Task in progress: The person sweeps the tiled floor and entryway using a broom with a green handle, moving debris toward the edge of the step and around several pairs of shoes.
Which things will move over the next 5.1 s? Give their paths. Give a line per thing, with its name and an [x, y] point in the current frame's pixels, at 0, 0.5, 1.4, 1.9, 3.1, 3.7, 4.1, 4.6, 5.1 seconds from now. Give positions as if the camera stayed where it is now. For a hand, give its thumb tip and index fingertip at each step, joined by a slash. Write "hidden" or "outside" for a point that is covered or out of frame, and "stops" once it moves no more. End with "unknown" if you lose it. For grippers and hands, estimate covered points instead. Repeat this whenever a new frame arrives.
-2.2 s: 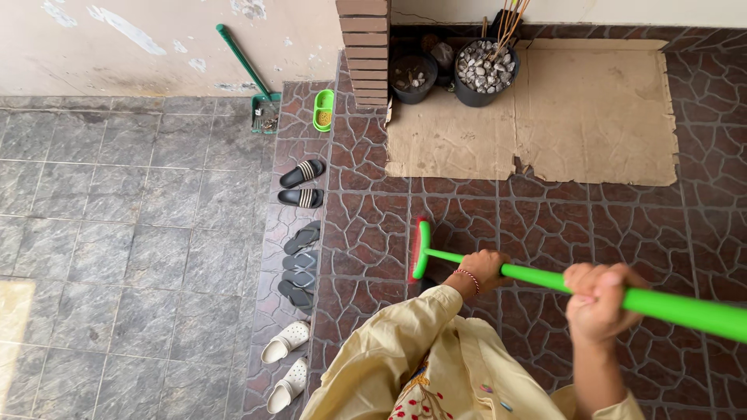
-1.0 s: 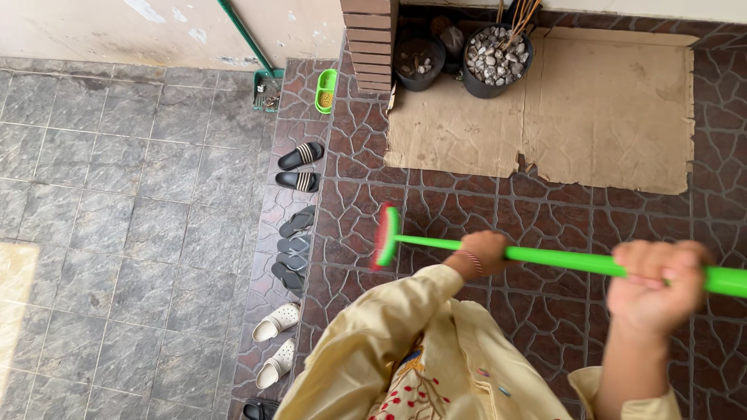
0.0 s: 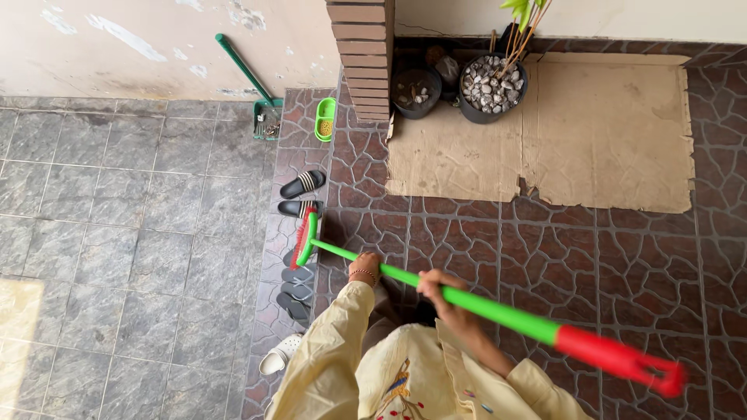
green and red broom: [400, 275] [525, 259] [379, 254] [455, 250] [421, 257] [553, 302] [459, 305] [400, 313] [488, 377]
left hand: [382, 267]/[381, 261] [514, 269]/[508, 253] [371, 256]/[367, 249] [444, 255]/[438, 245] [408, 262]/[404, 255] [540, 302]/[532, 291] [442, 302]/[438, 296] [390, 307]/[385, 298] [483, 367]/[483, 347]
right hand: [427, 284]/[425, 292] [609, 241]/[605, 264] [397, 252]/[395, 261] [540, 242]/[528, 267] [466, 250]/[458, 267] [635, 314]/[639, 325] [507, 312]/[499, 320] [425, 324]/[424, 340] [539, 412]/outside

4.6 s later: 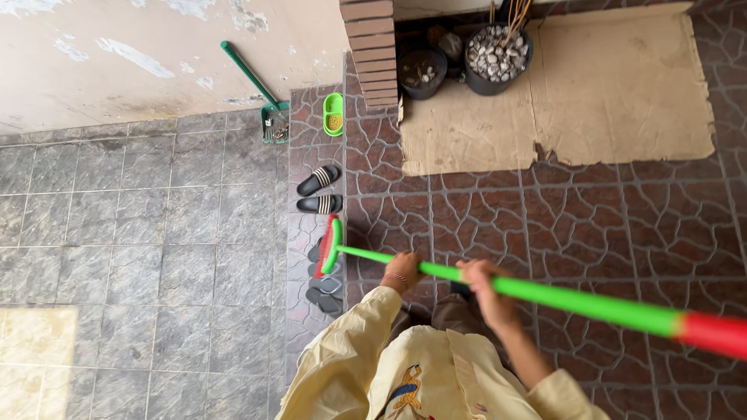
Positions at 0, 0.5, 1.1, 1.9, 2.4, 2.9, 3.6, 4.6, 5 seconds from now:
green and red broom: [441, 271] [544, 310] [434, 312] [579, 341] [557, 340] [470, 351] [593, 391] outside outside
left hand: [427, 272]/[421, 265] [532, 312]/[528, 294] [416, 307]/[416, 299] [555, 333]/[541, 314] [525, 332]/[523, 316] [443, 332]/[439, 321] [571, 374]/[560, 356] [504, 418]/[494, 393] outside/[530, 413]
right hand: [474, 268]/[474, 285] [613, 312]/[604, 334] [470, 313]/[463, 326] [695, 366]/[682, 389] [654, 348]/[649, 360] [518, 377]/[511, 384] outside outside outside

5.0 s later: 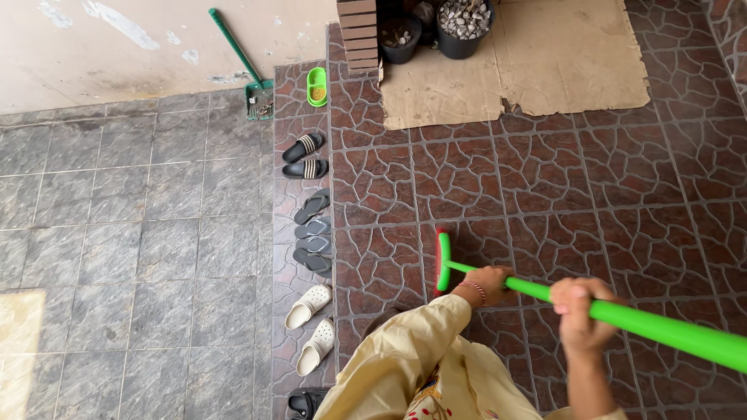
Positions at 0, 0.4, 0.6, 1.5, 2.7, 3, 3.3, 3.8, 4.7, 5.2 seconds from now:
green and red broom: [529, 288] [440, 295] [400, 308] [576, 316] [559, 308] [575, 326] [524, 337] [439, 351] [509, 379] [512, 394]
left hand: [518, 294]/[510, 283] [426, 298]/[422, 288] [387, 308]/[383, 299] [554, 315]/[546, 301] [522, 307]/[513, 294] [548, 321]/[538, 305] [499, 329]/[494, 316] [422, 342]/[420, 331] [477, 364]/[479, 344] [488, 372]/[491, 357]
right hand: [584, 288]/[576, 301] [482, 290]/[471, 298] [424, 313]/[423, 321] [654, 324]/[648, 348] [671, 308]/[661, 337] [651, 332]/[648, 356] [589, 348]/[585, 368] [478, 367]/[476, 384] [618, 419]/outside outside

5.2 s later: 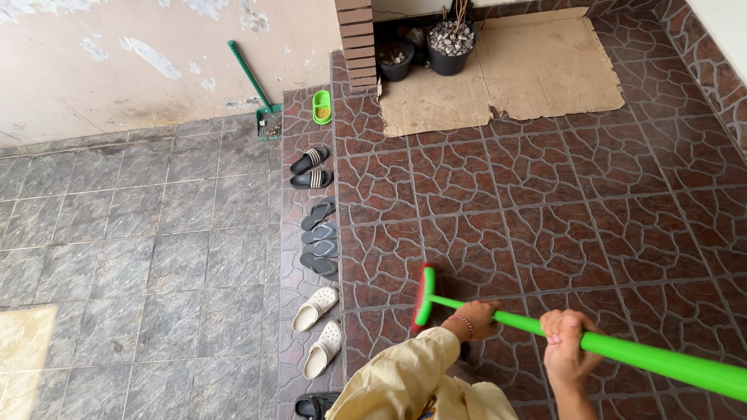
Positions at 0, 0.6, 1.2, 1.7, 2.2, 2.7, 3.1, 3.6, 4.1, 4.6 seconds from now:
green and red broom: [518, 322] [404, 333] [563, 321] [557, 331] [492, 349] [603, 318] [597, 347] [462, 381] [577, 389] [547, 402]
left hand: [496, 324]/[498, 313] [382, 337]/[382, 328] [531, 326]/[522, 313] [526, 332]/[524, 322] [461, 345]/[455, 334] [559, 326]/[553, 312] [565, 347]/[564, 333] [433, 373]/[433, 363] [540, 382]/[532, 367] [515, 391]/[515, 376]
right hand: [571, 318]/[564, 341] [436, 328]/[434, 342] [654, 314]/[644, 345] [624, 329]/[616, 352] [540, 357]/[535, 367] [706, 300]/[701, 326] [672, 341]/[667, 362] [504, 395]/[501, 403] [694, 400]/outside outside

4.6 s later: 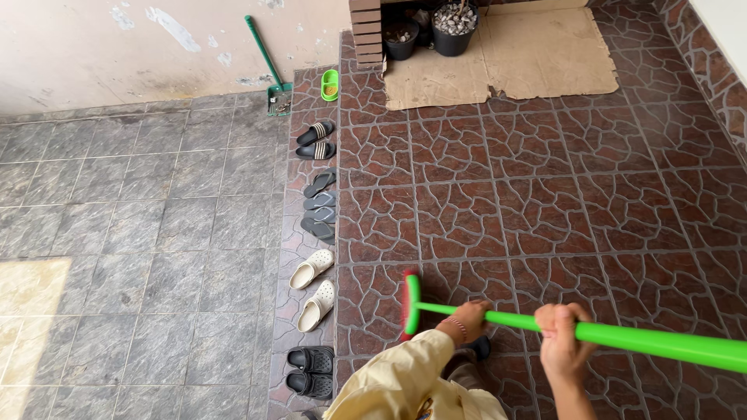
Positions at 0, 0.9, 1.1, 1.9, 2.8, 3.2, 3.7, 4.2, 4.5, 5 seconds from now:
green and red broom: [511, 320] [501, 323] [576, 339] [494, 353] [676, 375] [571, 384] [457, 400] outside outside outside
left hand: [488, 324]/[489, 312] [469, 327]/[466, 315] [543, 340]/[536, 328] [468, 351]/[465, 338] [645, 380]/[622, 354] [540, 383]/[530, 368] [435, 389]/[429, 377] outside outside/[536, 414] outside/[414, 414]
right hand: [564, 309]/[561, 333] [583, 314]/[579, 339] [702, 338]/[687, 373] [545, 357]/[536, 369] outside [657, 392]/[652, 415] outside outside outside outside

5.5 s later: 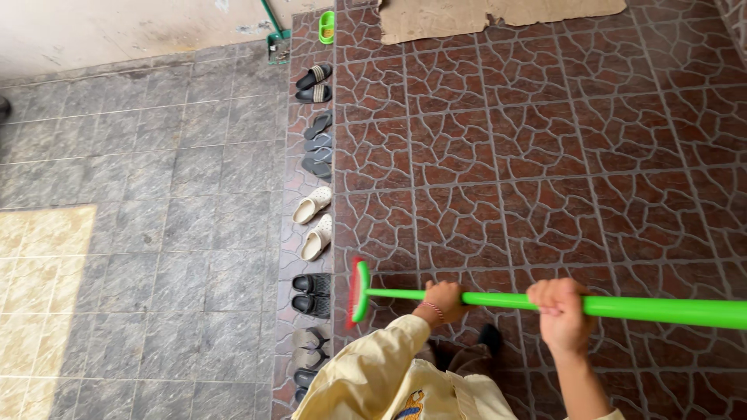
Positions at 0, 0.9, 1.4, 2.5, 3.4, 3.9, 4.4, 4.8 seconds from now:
green and red broom: [493, 300] [510, 299] [520, 293] [549, 282] [552, 269] [697, 243] [574, 253] [589, 241]
left hand: [477, 309]/[460, 303] [490, 301]/[486, 298] [498, 301]/[483, 297] [530, 290]/[521, 278] [523, 281]/[518, 272] [666, 259]/[649, 251] [551, 261]/[540, 257] [557, 256]/[541, 253]
right hand: [568, 284]/[562, 311] [564, 292]/[551, 303] [589, 276]/[581, 292] [601, 264]/[598, 282] [639, 242]/[622, 264] outside [636, 230]/[626, 247] [668, 213]/[666, 232]

